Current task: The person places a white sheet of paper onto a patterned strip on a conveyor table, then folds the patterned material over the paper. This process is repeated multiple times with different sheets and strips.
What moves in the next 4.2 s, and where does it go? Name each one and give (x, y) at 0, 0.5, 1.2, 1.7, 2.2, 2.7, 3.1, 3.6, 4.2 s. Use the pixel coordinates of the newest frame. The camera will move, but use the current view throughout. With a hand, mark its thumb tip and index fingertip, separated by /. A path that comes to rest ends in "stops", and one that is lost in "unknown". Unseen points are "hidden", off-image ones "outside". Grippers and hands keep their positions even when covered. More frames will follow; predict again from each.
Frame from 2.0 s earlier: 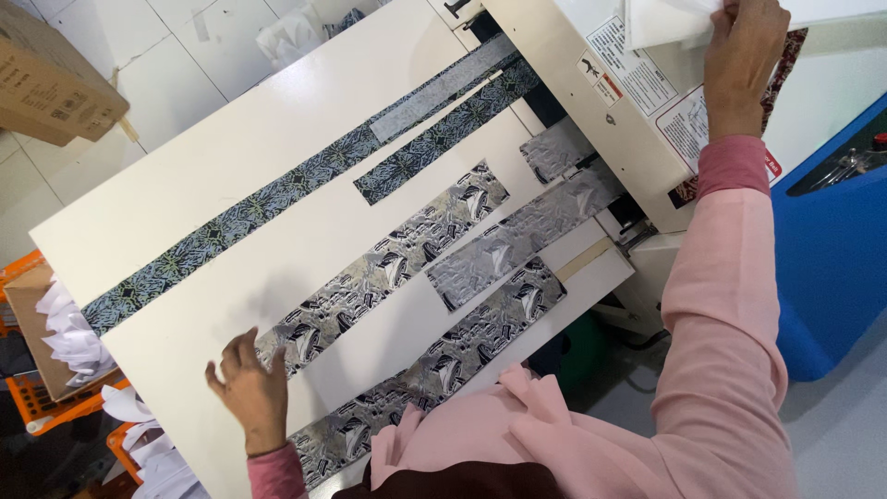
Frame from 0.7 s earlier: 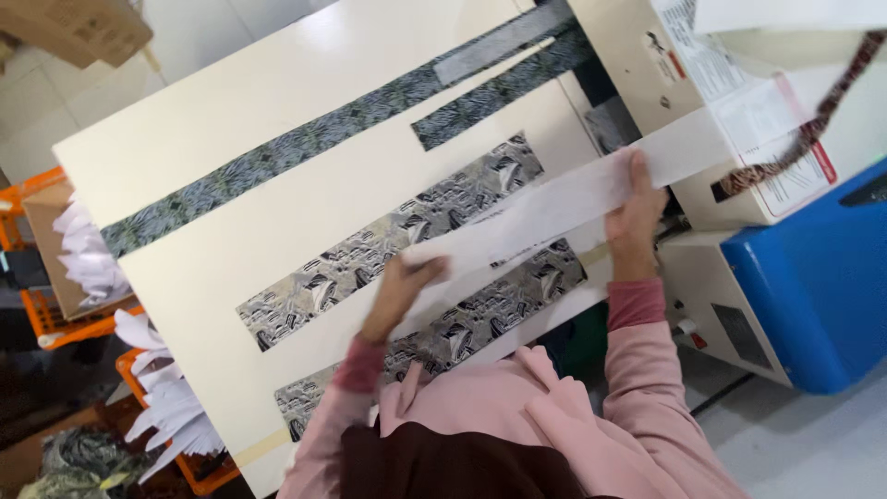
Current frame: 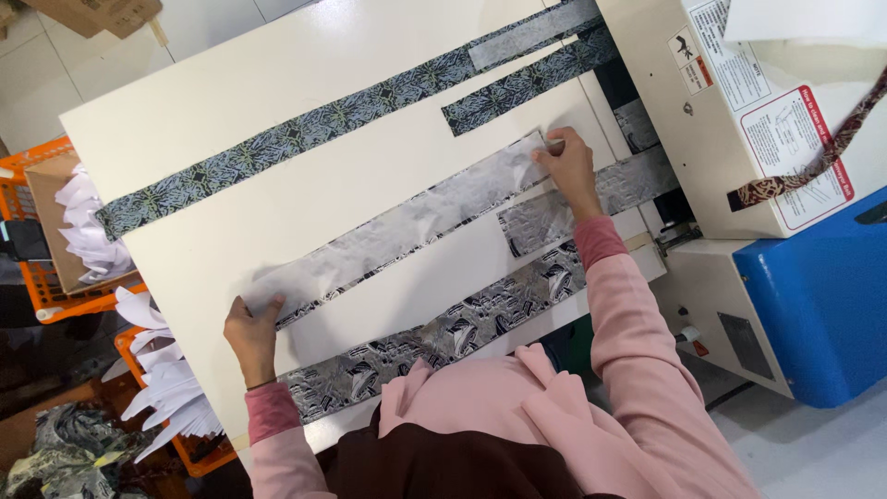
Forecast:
grey patterned fabric strip: (409, 229) (409, 229) (409, 229) (435, 213) (491, 190) (484, 196) stops
white translucent paper strip: (405, 222) (404, 226) (434, 204) (433, 215) (489, 191) (484, 196) stops
grey patterned fabric strip: (437, 340) (437, 340) (437, 340) (437, 340) (437, 340) (437, 340) (441, 336) (427, 351) (397, 304)
left hand: (279, 297)/(263, 308) (271, 307)/(242, 301) (283, 289)/(249, 283) (346, 299)/(329, 284) (407, 271)/(391, 246) (439, 290)/(424, 267) (460, 318)/(452, 313) (451, 352)/(442, 343) (262, 366)/(256, 367)
right hand: (533, 151)/(548, 136) (546, 151)/(565, 126) (562, 135)/(579, 110) (502, 180)/(542, 149) (556, 147)/(613, 122) (556, 162)/(606, 136) (502, 280)/(498, 261) (533, 318)/(533, 306) (525, 225)/(539, 203)

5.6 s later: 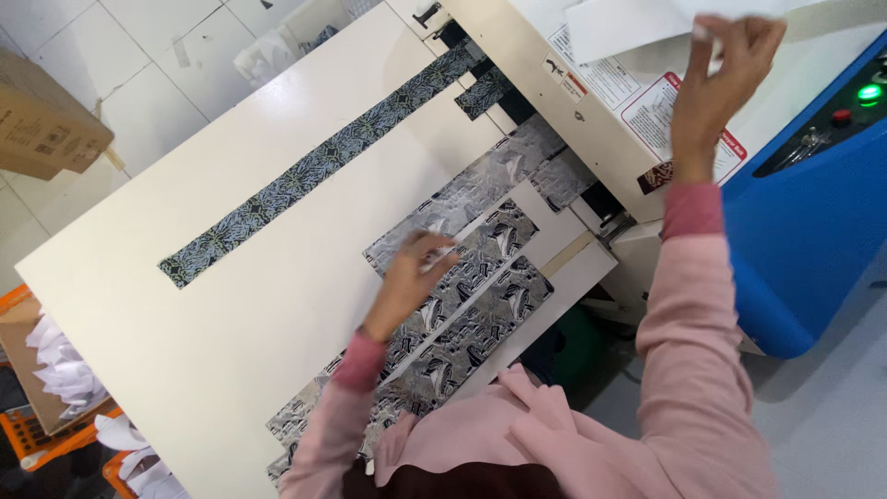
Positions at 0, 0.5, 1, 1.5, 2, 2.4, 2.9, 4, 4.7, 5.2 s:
grey patterned fabric strip: (423, 312) (423, 312) (423, 312) (423, 312) (423, 312) (423, 312) (423, 312) (423, 312) (378, 332) (423, 298)
white translucent paper strip: (755, 19) (687, 126) (502, 255) (385, 331) (370, 343) (359, 335) (359, 335) (364, 331) (375, 333) (421, 298)
left hand: (455, 260)/(453, 243) (567, 191)/(570, 188) (353, 366)/(354, 359) (292, 429)/(274, 429) (280, 440)/(255, 442) (281, 434)/(254, 433) (280, 428)/(251, 428) (282, 435)/(257, 434) (311, 445)/(303, 434) (355, 401)/(346, 382)
right hand: (691, 37)/(696, 28) (594, 216)/(614, 197) (574, 192)/(581, 179) (509, 234)/(518, 222) (499, 235)/(513, 212) (503, 222)/(512, 202) (508, 218)/(515, 199) (513, 221)/(520, 199) (484, 245)/(492, 228) (490, 233)/(531, 202)

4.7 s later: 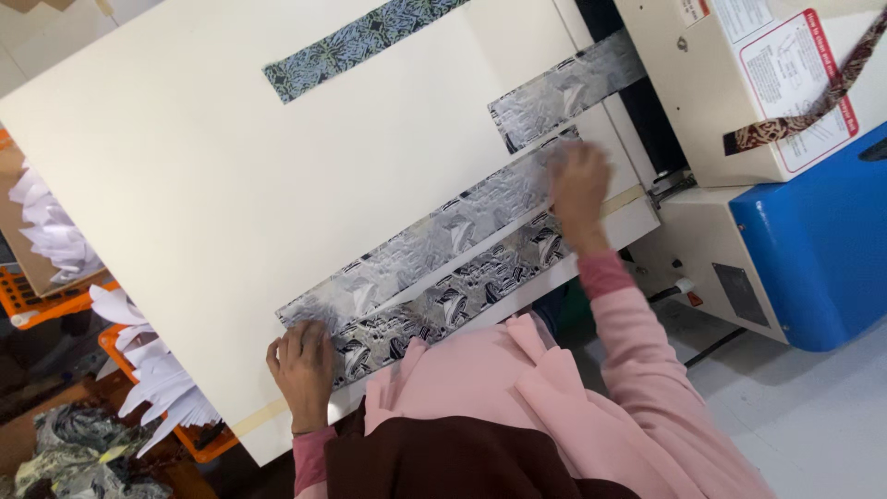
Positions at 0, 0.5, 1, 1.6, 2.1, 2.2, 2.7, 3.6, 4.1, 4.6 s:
grey patterned fabric strip: (432, 236) (488, 209) (510, 190) (532, 173) stops
white translucent paper strip: (432, 236) (492, 207) (513, 189) (532, 173) stops
grey patterned fabric strip: (443, 302) (443, 302) (443, 302) (439, 297) (442, 299) (444, 300) (389, 215) (369, 199) stops
left hand: (326, 336)/(319, 323) (377, 303)/(370, 282) (408, 284)/(402, 262) (437, 300)/(428, 285) (447, 314)/(445, 304) (434, 326)/(429, 315) (255, 294)/(251, 296) (357, 195)/(342, 161) (526, 126)/(534, 88) (640, 64)/(632, 58)
right hand: (545, 167)/(559, 149) (556, 154)/(608, 129) (581, 132)/(638, 113) (568, 173)/(587, 147) (489, 297)/(480, 283) (516, 288)/(514, 275) (525, 118)/(532, 110) outside outside outside

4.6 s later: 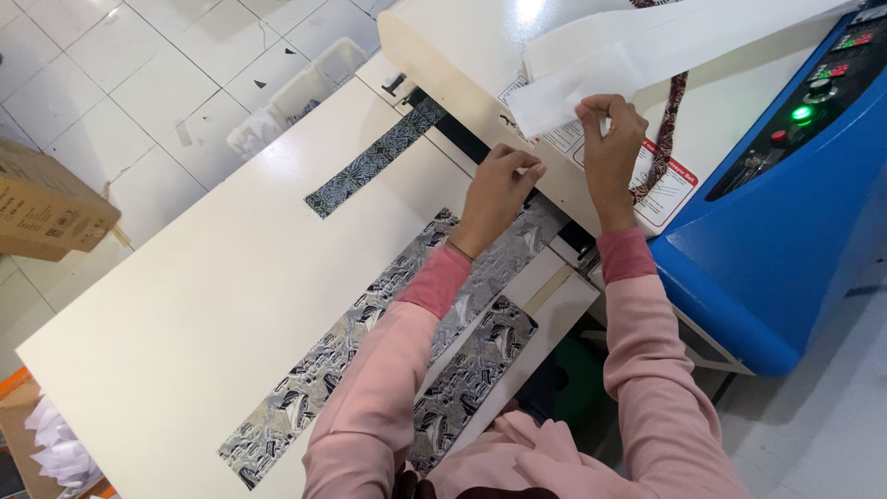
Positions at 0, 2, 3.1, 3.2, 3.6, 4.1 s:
white translucent paper strip: (665, 49) (450, 160) (372, 329) (375, 325) (377, 308) (377, 319)
left hand: (542, 170)/(537, 166) (240, 312)/(240, 328) (270, 452)/(246, 454) (274, 449)/(249, 451) (275, 433)/(241, 442) (272, 445)/(237, 450)
right hand: (578, 105)/(588, 103) (658, 13)/(655, 12) (481, 207)/(489, 181) (482, 201)/(488, 177) stops

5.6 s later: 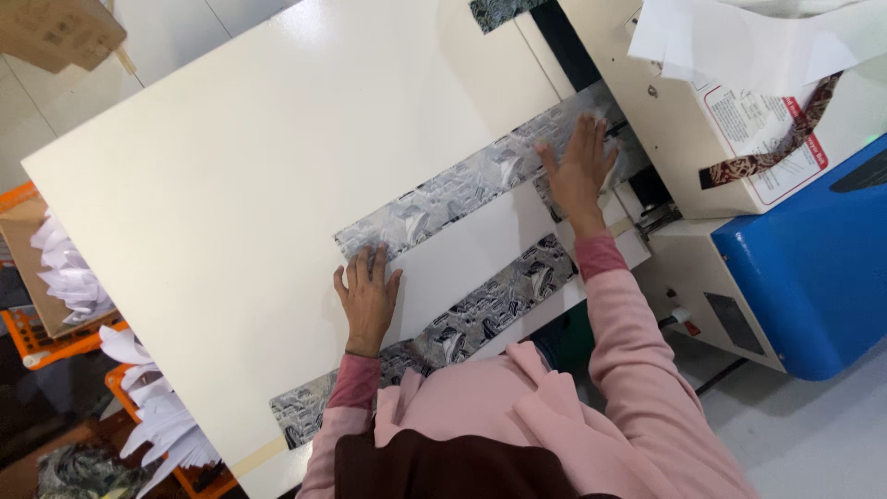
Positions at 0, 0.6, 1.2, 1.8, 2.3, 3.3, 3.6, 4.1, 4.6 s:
grey patterned fabric strip: (474, 180) (509, 178) stops
white translucent paper strip: (474, 180) (509, 178) stops
grey patterned fabric strip: (437, 341) (440, 339) (435, 345) (420, 286) (413, 298) stops
white translucent paper strip: hidden hidden hidden hidden hidden outside (798, 112) (753, 150) (744, 150)
left hand: (398, 271)/(380, 246) (446, 322)/(436, 321) (408, 386)/(401, 373) (294, 361)/(284, 365) (294, 325)/(268, 314) (486, 235)/(485, 206) (596, 207)/(586, 160) (616, 184)/(588, 194) (583, 232)/(580, 216)
right hand: (535, 146)/(584, 114) (519, 284)/(511, 254) (553, 301)/(553, 281) (544, 203)/(552, 180) (718, 105)/(756, 53) outside (720, 180)/(720, 152) (741, 194)/(733, 171) outside

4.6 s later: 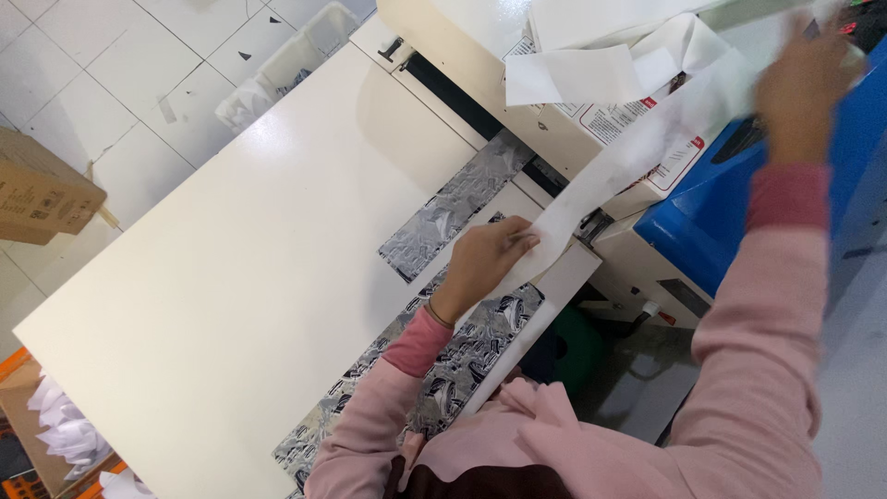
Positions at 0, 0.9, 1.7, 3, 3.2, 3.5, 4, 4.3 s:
grey patterned fabric strip: (381, 349) (381, 349) (381, 349) (381, 349) (398, 328) (418, 314) (452, 270) (462, 256)
white translucent paper strip: (644, 139) (515, 188) (419, 333) (431, 313) (435, 320) (438, 316) (467, 275) (477, 262)
left hand: (534, 241)/(528, 228) (363, 305)/(355, 299) (318, 445)/(295, 446) (304, 445)/(272, 446) (321, 448)/(304, 447) (373, 431)/(354, 417) (415, 381)/(398, 358) (426, 368)/(410, 344)

